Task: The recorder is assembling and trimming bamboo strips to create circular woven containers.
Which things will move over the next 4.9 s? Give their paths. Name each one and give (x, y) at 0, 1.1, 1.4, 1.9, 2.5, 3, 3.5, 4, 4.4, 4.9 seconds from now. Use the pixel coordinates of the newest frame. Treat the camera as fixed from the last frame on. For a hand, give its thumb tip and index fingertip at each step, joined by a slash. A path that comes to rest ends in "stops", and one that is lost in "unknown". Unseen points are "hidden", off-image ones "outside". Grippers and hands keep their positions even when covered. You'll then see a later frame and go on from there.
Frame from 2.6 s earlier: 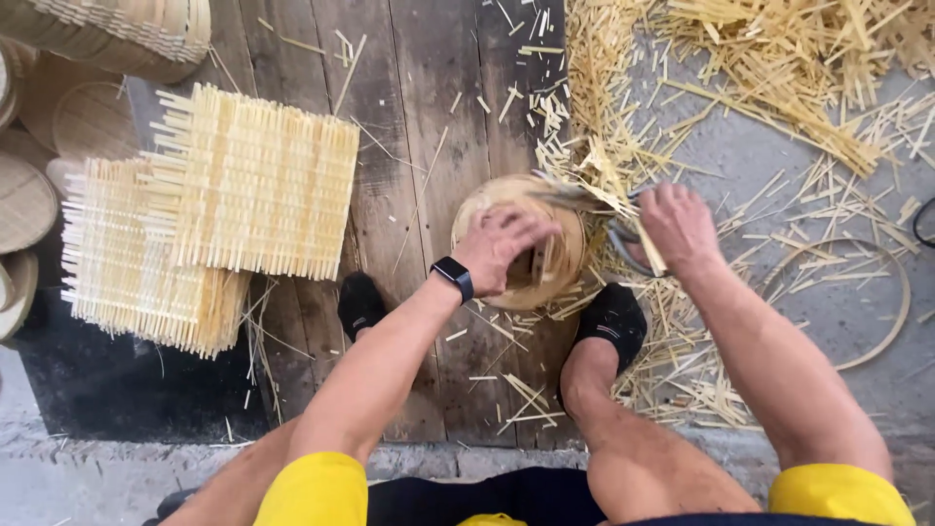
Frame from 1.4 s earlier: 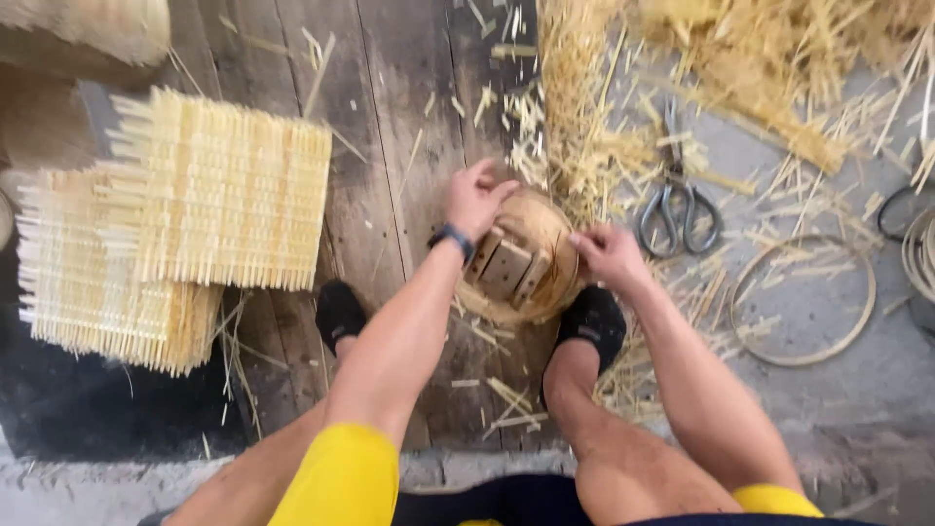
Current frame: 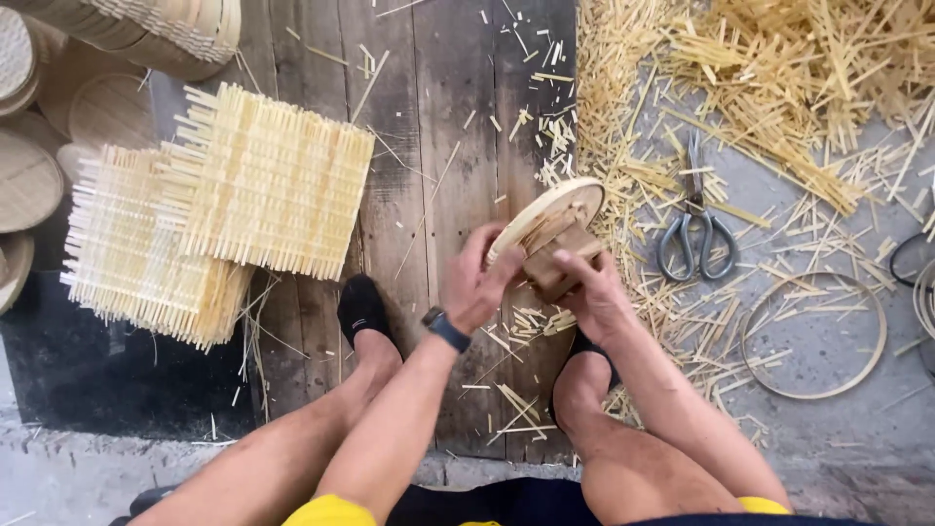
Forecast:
round wooden mold with handle: (555, 241) (602, 267) (530, 251) (516, 234) hidden hidden hidden hidden hidden hidden
round woven bamboo tray: (544, 215) outside outside outside outside outside outside outside outside hidden
square woven bamboo mat: (273, 183) (273, 183) (273, 183) (255, 176) (503, 232) (514, 227) (532, 228) stops
thin bamboo hoop: (814, 336) (814, 336) (814, 336) (814, 336) (814, 336) (814, 336) (839, 324) (696, 278) (598, 440) (597, 312)
left hand: (518, 257)/(513, 225) (495, 192)/(503, 203) (474, 235)/(475, 229) (339, 241)/(300, 198) (473, 310)/(501, 288) (454, 233)/(446, 227) (449, 206)/(407, 183) (606, 214)/(636, 189) (548, 228)/(575, 318) (504, 204)/(533, 260)
right hand: (565, 257)/(573, 236) (643, 287)/(622, 255) (599, 257)/(571, 250) (573, 275)/(562, 277) (583, 242)/(586, 233) (614, 238)/(622, 231) (789, 342)/(793, 342) (649, 336)/(674, 310) (559, 336)/(576, 322) (651, 237)/(656, 206)

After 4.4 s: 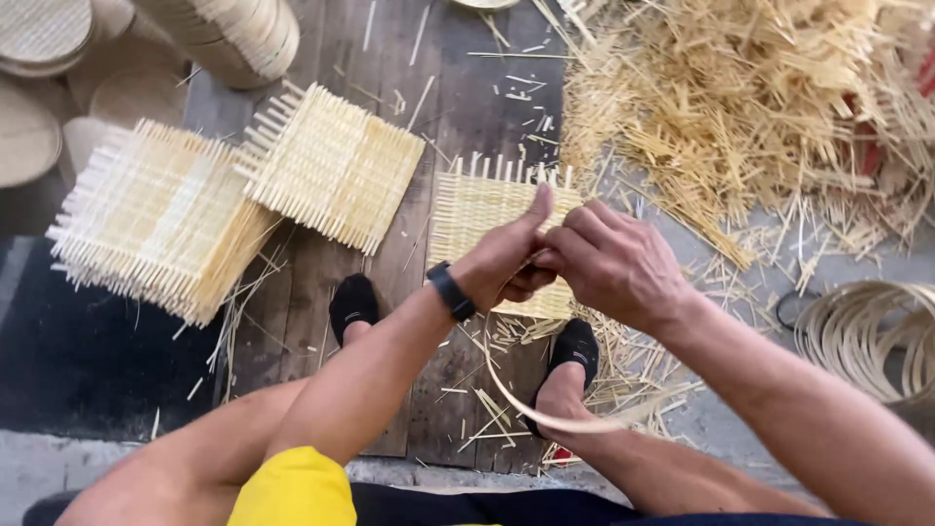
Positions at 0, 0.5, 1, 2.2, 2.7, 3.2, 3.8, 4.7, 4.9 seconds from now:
thin bamboo hoop: (570, 348) (554, 268) (542, 289) (500, 225) (488, 239) (491, 241) (491, 242) (494, 225) (493, 228)
left hand: (536, 189)/(550, 260) (499, 181)/(514, 229) (498, 200)/(508, 226) (443, 216)/(437, 204) (431, 241)/(426, 232) (430, 239)/(427, 231) (433, 238)/(430, 235) (489, 186)/(492, 191) (495, 182)/(486, 194)
right hand: (546, 256)/(559, 245) (601, 201)/(601, 188) (607, 207)/(604, 239) (570, 228)/(571, 219) (547, 242)/(555, 233) (549, 241)/(557, 234) (552, 245)/(557, 237) (510, 199)/(508, 181) (516, 187)/(512, 190)

